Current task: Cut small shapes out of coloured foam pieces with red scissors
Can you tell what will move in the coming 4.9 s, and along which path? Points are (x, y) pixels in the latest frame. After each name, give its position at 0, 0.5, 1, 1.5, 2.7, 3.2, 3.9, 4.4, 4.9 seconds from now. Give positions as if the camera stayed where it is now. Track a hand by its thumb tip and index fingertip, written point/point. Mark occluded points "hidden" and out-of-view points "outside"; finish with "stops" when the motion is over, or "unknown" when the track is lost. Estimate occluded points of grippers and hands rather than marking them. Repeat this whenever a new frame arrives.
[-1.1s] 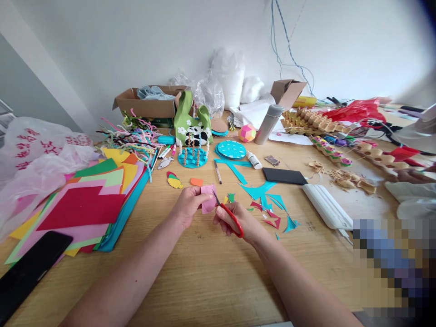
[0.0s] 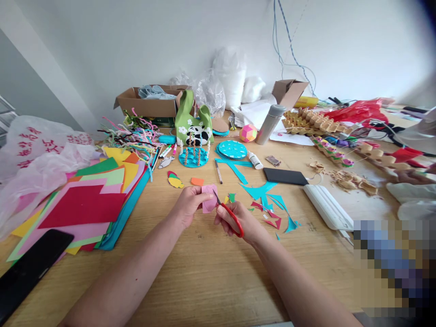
right hand: (212, 210)/(217, 225) (212, 209)/(217, 224) (212, 210)/(217, 225) (212, 211)/(218, 226) (210, 215)/(217, 228) (212, 211)/(217, 228) (218, 206)/(216, 227) (216, 206)/(216, 227) (220, 205)/(215, 226)

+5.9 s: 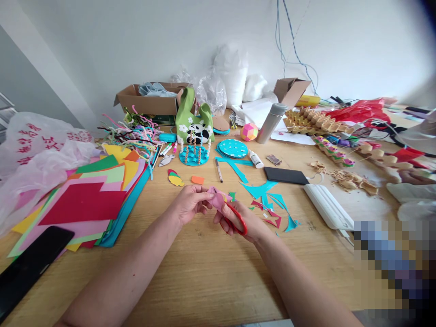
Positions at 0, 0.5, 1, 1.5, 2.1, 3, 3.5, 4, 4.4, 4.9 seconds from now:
right hand: (220, 205)/(216, 224) (217, 210)/(218, 225) (211, 227)/(223, 224) (211, 226)/(224, 225) (211, 225)/(220, 223) stops

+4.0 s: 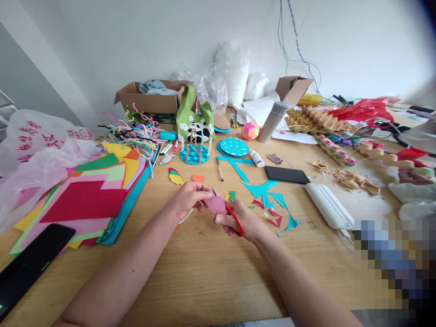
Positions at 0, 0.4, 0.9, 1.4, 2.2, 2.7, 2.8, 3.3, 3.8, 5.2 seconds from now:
small pink foam piece: (217, 202) (217, 202) (216, 203) (215, 202) (211, 204) (212, 206) (212, 207) (211, 208) (208, 207) (201, 194)
right hand: (210, 222)/(224, 223) (210, 222)/(224, 223) (210, 222)/(223, 223) (209, 221)/(223, 224) (210, 218)/(225, 222) (211, 215)/(224, 224) (211, 215)/(225, 225) (213, 215)/(227, 229) (213, 212)/(220, 225) (211, 219)/(218, 228)

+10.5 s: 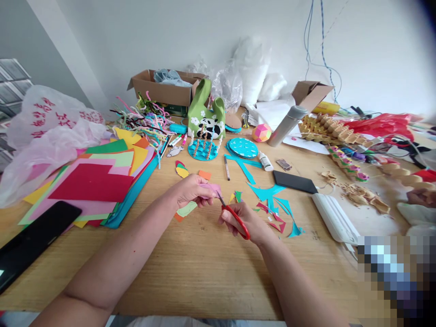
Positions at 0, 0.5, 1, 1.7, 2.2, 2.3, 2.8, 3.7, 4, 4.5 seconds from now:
small pink foam piece: (211, 191) (210, 191) (210, 191) (211, 192) (211, 191) (211, 191) (211, 192) (212, 201) stops
left hand: (218, 196)/(214, 199) (216, 196)/(214, 199) (216, 197)/(214, 200) (217, 197)/(214, 201) (218, 197)/(216, 201) (218, 197)/(216, 200) (223, 192)/(218, 187) (224, 196)/(218, 197) stops

